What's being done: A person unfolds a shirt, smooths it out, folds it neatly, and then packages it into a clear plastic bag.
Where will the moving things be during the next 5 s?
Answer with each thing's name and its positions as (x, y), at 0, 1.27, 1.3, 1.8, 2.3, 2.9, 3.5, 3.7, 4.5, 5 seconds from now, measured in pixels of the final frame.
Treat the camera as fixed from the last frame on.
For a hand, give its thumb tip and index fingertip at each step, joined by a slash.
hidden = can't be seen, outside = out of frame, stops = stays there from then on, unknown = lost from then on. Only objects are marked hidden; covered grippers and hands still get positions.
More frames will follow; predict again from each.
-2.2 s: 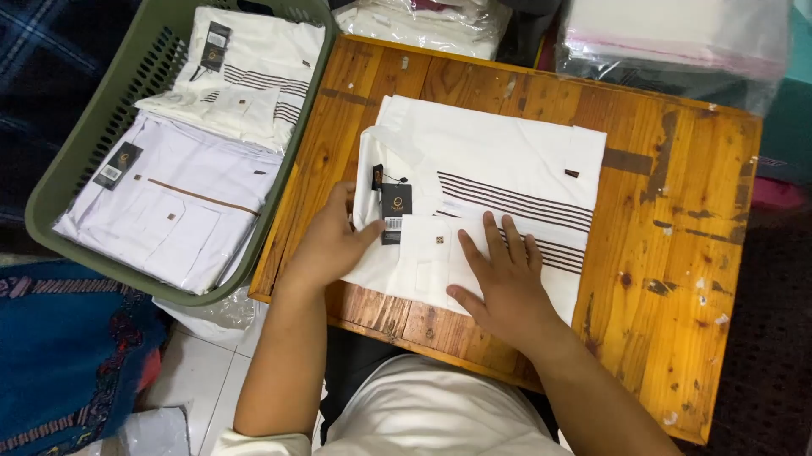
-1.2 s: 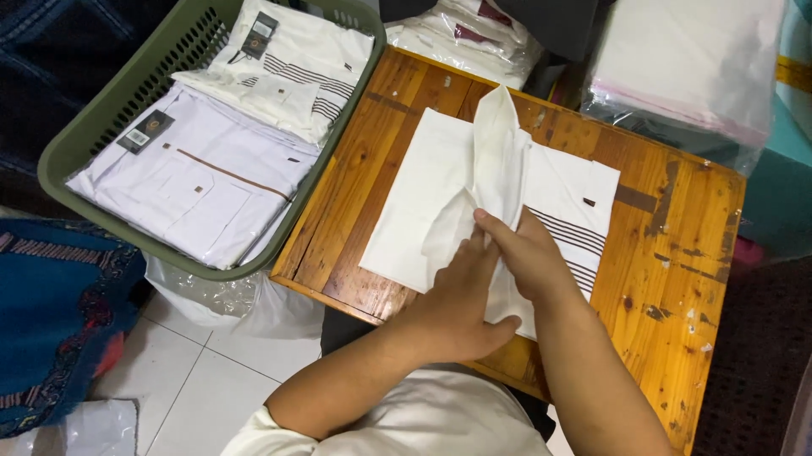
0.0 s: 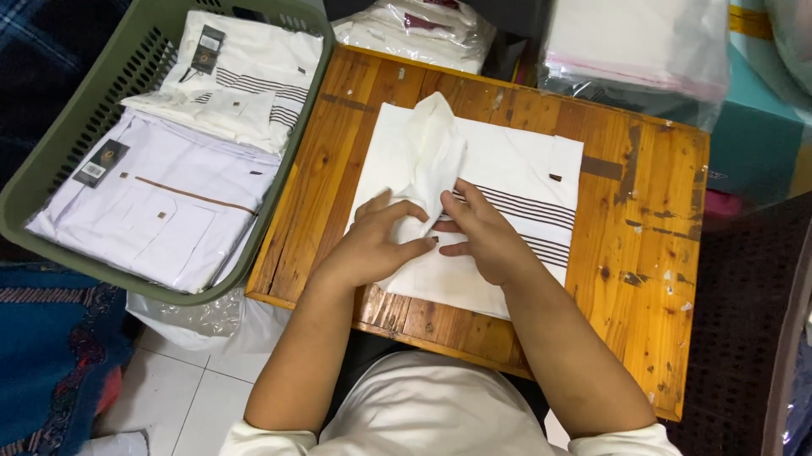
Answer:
white shirt with dark chest stripes: (467, 205) (495, 214) (498, 214) (553, 235) (504, 207) (495, 207) (490, 208) (496, 209) (492, 204) (445, 193)
left hand: (434, 243)/(427, 224) (599, 348)/(570, 341) (598, 346)/(553, 341) (376, 184)/(361, 183) (305, 150)/(293, 142) (400, 204)/(389, 189) (404, 196)/(396, 189) (397, 193)/(394, 185) (400, 194)/(395, 182) (328, 154)/(325, 133)
right hand: (443, 187)/(448, 181) (569, 240)/(580, 207) (577, 241)/(588, 205) (705, 276)/(709, 256) (668, 256)/(677, 228) (617, 241)/(664, 212) (521, 241)/(545, 202) (524, 242)/(554, 207) (397, 161)/(398, 179) (320, 132)/(326, 121)

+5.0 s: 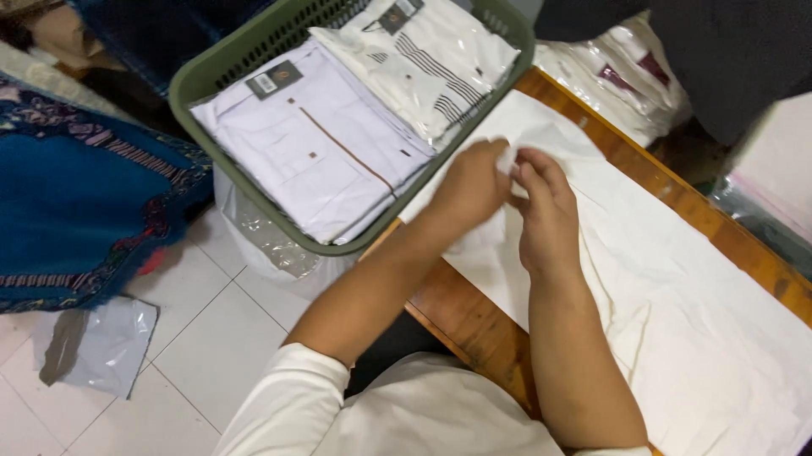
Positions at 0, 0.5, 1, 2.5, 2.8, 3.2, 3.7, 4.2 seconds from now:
white shirt with dark chest stripes: (609, 272) (535, 205) (527, 204) (584, 265) (572, 259) (562, 271) (537, 283) (528, 287)
left hand: (499, 176)/(503, 154) (341, 87)/(350, 76) (326, 151)/(321, 125) (480, 244)/(482, 235) (436, 246)/(439, 239) (374, 230)/(381, 222) (306, 253)/(315, 206) (479, 230)/(472, 168)
right hand: (524, 164)/(522, 149) (363, 112)/(361, 80) (334, 136)/(309, 121) (711, 380)/(733, 345) (704, 400)/(714, 395) outside/(664, 440) outside (663, 363)/(714, 331)

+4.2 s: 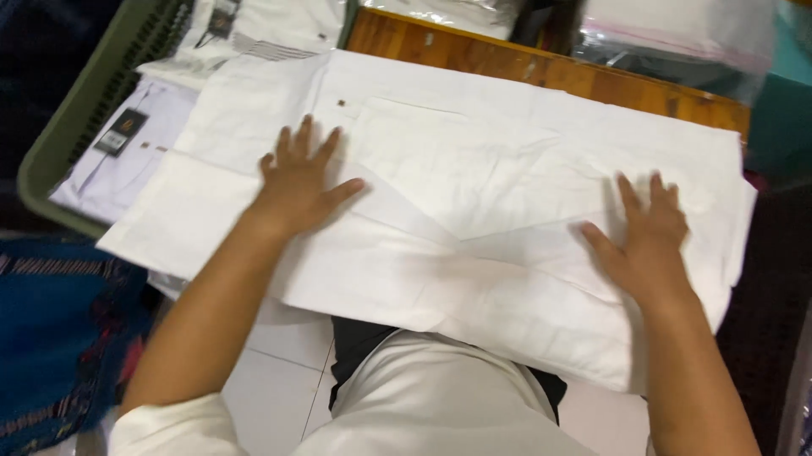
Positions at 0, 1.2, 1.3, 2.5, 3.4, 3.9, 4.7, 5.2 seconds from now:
white shirt with dark chest stripes: (438, 215) (454, 189) (451, 189) (456, 187) (455, 198) (469, 195) (453, 200) (445, 187)
left hand: (363, 183)/(336, 130) (356, 125)/(371, 112) (358, 118)/(367, 113) (286, 89)/(316, 61) (264, 120)/(294, 104) (347, 121)/(338, 72) (388, 56)/(382, 27) (297, 61)/(275, 63)
right hand: (584, 227)/(621, 176) (591, 184)/(589, 176) (595, 178)/(594, 178) (695, 160)/(689, 151) (686, 206)/(683, 200) (721, 193)/(717, 195) (677, 142)/(710, 133) (529, 138)/(540, 105)

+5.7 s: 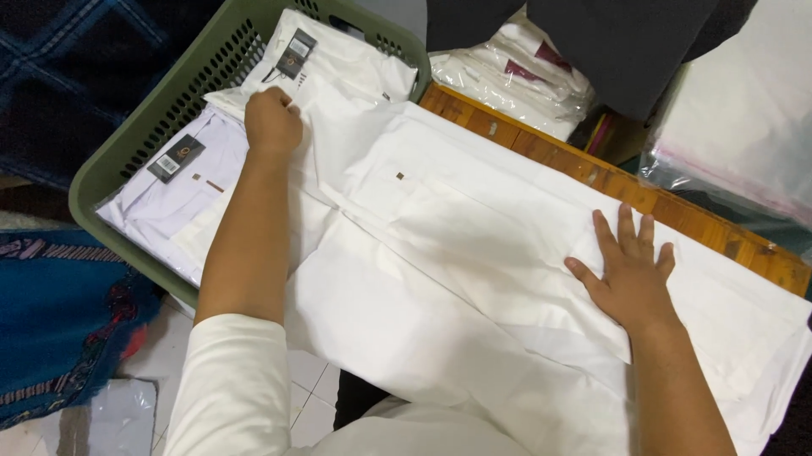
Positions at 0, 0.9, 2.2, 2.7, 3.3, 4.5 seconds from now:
white shirt with dark chest stripes: (482, 279) (475, 270) (481, 288) (490, 292) (490, 290) (500, 298)
left hand: (288, 107)/(289, 107) (234, 143)/(225, 142) (406, 191)/(380, 160) (424, 161)/(406, 145) (421, 174)/(397, 126) (486, 311)/(480, 268)

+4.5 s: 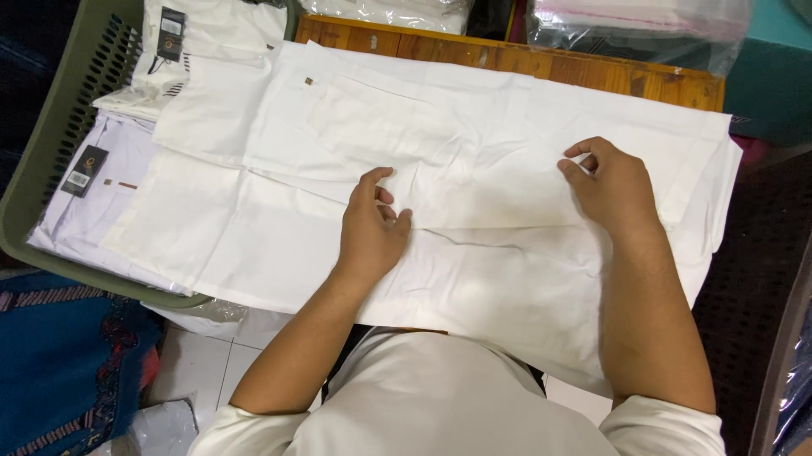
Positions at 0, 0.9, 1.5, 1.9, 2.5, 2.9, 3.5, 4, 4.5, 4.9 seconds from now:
white shirt with dark chest stripes: (421, 203) (420, 208) (418, 201) (411, 202) (401, 205) (405, 205) (403, 200) (404, 199) (404, 206) (421, 197)
left hand: (403, 215)/(387, 177) (288, 107)/(277, 105) (355, 135)/(339, 95) (390, 140)/(371, 98) (430, 117)/(425, 86) (416, 102)/(409, 72) (410, 199)/(410, 154) (300, 333)/(298, 267) (246, 280)/(259, 270) (234, 205)/(239, 198)
right hand: (568, 167)/(572, 157) (555, 168)/(567, 160) (559, 165)/(570, 151) (549, 157)/(571, 129) (567, 129)/(598, 102) (620, 129)/(647, 109) (530, 218)/(539, 183) (531, 390)/(555, 327) (628, 402)/(612, 385) (710, 328)/(690, 312)

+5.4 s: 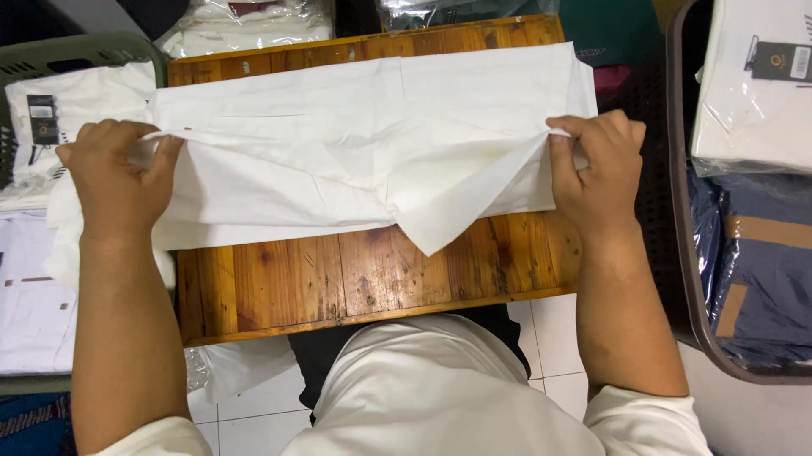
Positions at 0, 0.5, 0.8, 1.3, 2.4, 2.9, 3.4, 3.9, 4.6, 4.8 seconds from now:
white shirt with dark chest stripes: (336, 155) (347, 145) (366, 141) (396, 128) (396, 125) (398, 124) (392, 126) (394, 125) (398, 130) (366, 132)
left hand: (176, 142)/(158, 139) (219, 120)/(202, 90) (418, 146)/(397, 101) (483, 117)/(475, 90) (461, 122)/(453, 103) (469, 94)/(468, 82) (472, 105)/(467, 60) (516, 185)/(520, 137) (489, 165)/(499, 116) (324, 137)/(327, 107)
right hand: (559, 132)/(549, 126) (517, 93)/(541, 37) (593, 174)/(605, 150) (582, 189)/(598, 185) (578, 181)/(579, 188) (588, 178)/(590, 183) (579, 175)/(590, 181) (577, 184)/(586, 184) (589, 177)/(604, 167) (567, 163)/(576, 150)

